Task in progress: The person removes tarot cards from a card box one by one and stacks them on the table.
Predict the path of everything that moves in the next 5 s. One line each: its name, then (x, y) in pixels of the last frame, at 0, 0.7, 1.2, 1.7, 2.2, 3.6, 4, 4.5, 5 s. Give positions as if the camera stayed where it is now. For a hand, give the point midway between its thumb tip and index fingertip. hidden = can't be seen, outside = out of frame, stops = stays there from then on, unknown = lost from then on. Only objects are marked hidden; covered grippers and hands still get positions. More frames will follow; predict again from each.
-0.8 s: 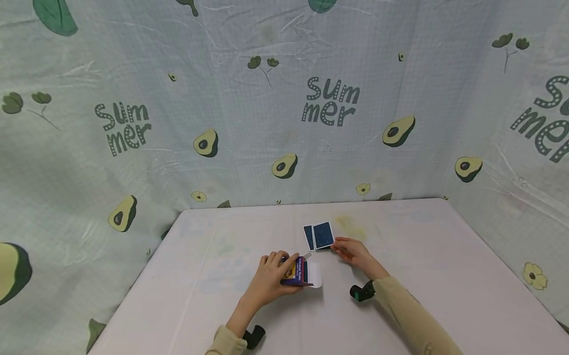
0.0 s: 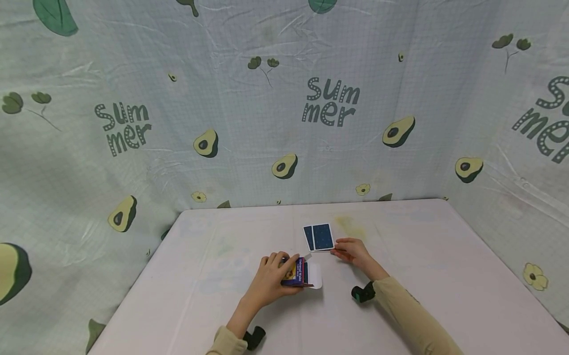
right hand: (333, 244) (335, 245) (335, 245) (333, 246) (324, 255) (309, 266) stops

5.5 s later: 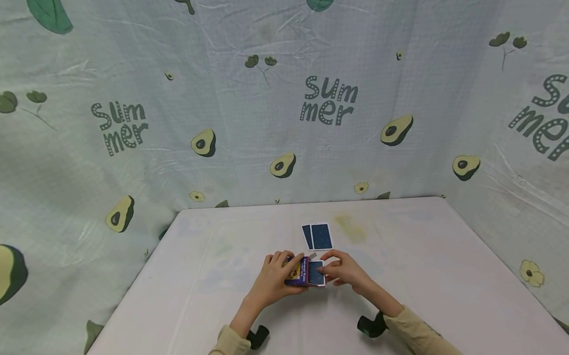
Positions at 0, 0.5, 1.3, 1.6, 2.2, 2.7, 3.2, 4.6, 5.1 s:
blue-backed tarot card: (317, 273) (319, 273) (322, 273) (324, 272) (323, 272) (325, 270) (328, 269) (333, 248) (330, 239)
right hand: (316, 265) (320, 264) (327, 263) (330, 262) (334, 259) (337, 258) (341, 255) (349, 242) (346, 239)

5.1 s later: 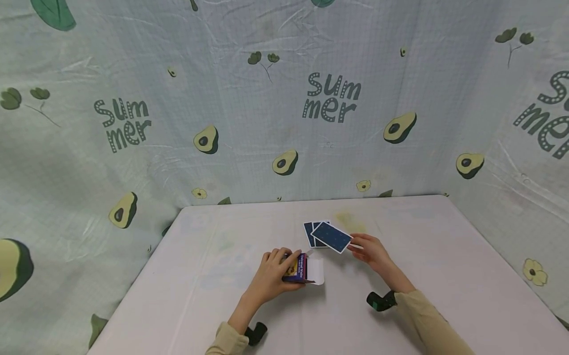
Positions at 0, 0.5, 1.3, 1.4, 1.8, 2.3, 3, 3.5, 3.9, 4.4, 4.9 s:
right hand: (348, 237) (338, 236) (329, 237) (328, 237) (331, 238) (333, 239) (327, 246) (319, 257) (316, 263) (311, 267) (308, 268)

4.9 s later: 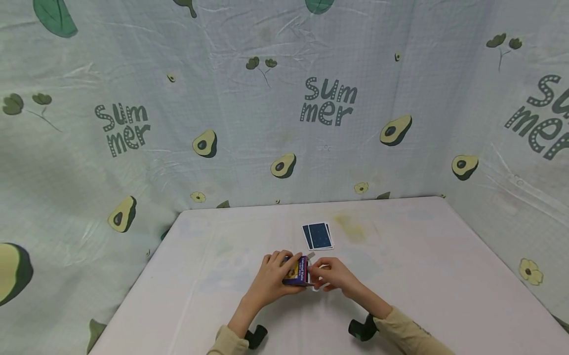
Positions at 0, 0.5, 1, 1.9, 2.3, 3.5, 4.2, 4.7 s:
blue-backed tarot card: hidden hidden hidden (310, 273) (311, 273) (320, 270) (322, 269) (327, 262)
right hand: (306, 270) (305, 270) (305, 272) (307, 270) (310, 269) (325, 264) (333, 261) (342, 253)

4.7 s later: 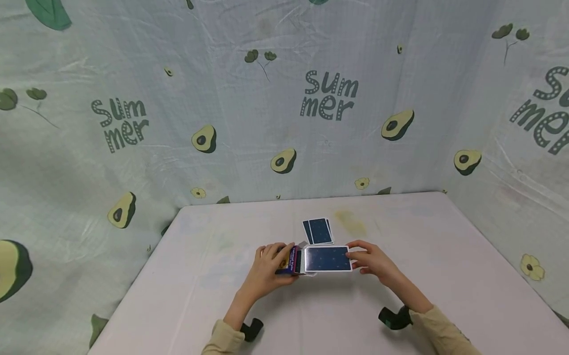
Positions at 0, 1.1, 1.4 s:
blue-backed tarot card: (327, 258) (322, 227) (320, 228)
right hand: (342, 250) (327, 230) (322, 232)

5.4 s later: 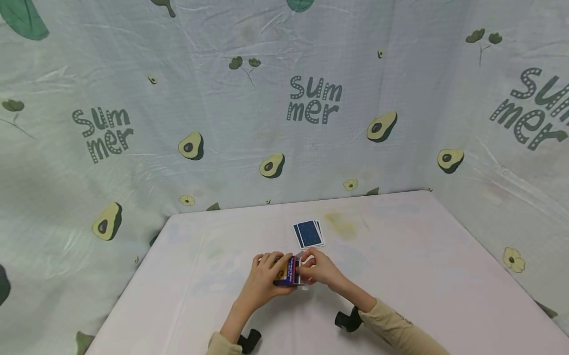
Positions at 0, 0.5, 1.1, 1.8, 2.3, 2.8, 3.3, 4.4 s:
blue-backed tarot card: (298, 271) (297, 272) (300, 273) (301, 273) (304, 273) (306, 273) (308, 272) (314, 268)
right hand: (295, 267) (295, 268) (298, 265) (302, 263) (309, 260) (313, 258) (316, 258) (326, 253)

